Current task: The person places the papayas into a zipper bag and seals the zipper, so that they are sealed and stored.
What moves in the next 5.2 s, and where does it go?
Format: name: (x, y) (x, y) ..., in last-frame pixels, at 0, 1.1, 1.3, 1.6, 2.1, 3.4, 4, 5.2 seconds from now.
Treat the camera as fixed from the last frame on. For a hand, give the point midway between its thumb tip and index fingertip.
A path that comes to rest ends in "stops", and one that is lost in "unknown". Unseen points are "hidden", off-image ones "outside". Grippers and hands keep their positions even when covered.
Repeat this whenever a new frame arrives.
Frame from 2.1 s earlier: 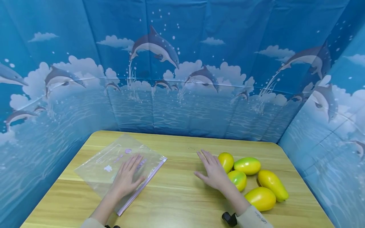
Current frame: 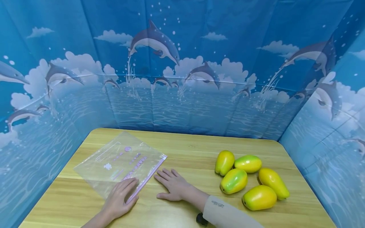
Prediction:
clear plastic zipper bag: (120, 167) (120, 167) (120, 167) (121, 166) (122, 165) (122, 164) (121, 165) (127, 160)
left hand: (144, 188) (146, 190) (145, 190) (145, 191) (143, 188) (137, 190) (136, 188) (142, 180)

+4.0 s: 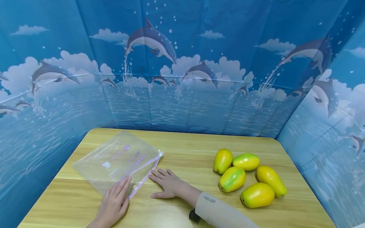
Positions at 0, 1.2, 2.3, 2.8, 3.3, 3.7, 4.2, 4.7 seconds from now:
clear plastic zipper bag: (119, 165) (124, 160) (127, 161) stops
left hand: (134, 188) (140, 180) stops

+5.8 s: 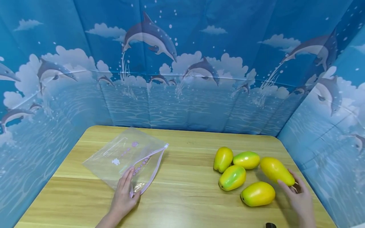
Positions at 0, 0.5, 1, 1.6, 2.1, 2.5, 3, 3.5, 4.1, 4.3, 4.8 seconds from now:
yellow papaya: (277, 172) (263, 160) (233, 156) (199, 160) (179, 162) (168, 164) (163, 164) (158, 164) (156, 161) (156, 160) (153, 159)
right hand: (289, 174) (278, 165) (247, 159) (211, 162) (191, 164) (180, 165) (174, 165) (168, 165) (168, 164) (167, 164) (165, 163)

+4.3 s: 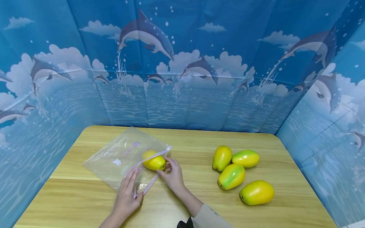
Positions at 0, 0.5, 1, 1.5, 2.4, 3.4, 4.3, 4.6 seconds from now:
yellow papaya: (154, 161) (151, 159) (149, 159) (147, 157) stops
right hand: (166, 164) (164, 163) (161, 162) (160, 161) (161, 160) (203, 160) (248, 171) (258, 176)

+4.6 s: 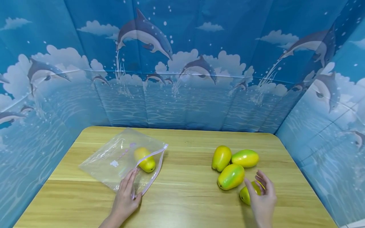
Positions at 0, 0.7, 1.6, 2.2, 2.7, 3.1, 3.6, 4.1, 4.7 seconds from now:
yellow papaya: (253, 192) (253, 192) (256, 193) (257, 193) (258, 191) (260, 188) (260, 186) (261, 185) (267, 181)
right hand: (258, 175) (273, 186) (272, 189) (267, 189) (268, 188) (271, 188) (273, 188) (274, 188) (281, 185)

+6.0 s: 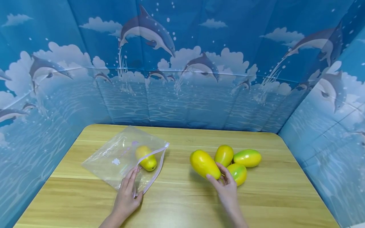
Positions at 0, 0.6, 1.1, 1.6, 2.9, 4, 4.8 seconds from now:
yellow papaya: (205, 165) (184, 168) (169, 173) (165, 174) (156, 167) (150, 166) (144, 164)
right hand: (218, 169) (196, 171) (181, 174) (176, 174) (166, 167) (162, 167) (159, 167)

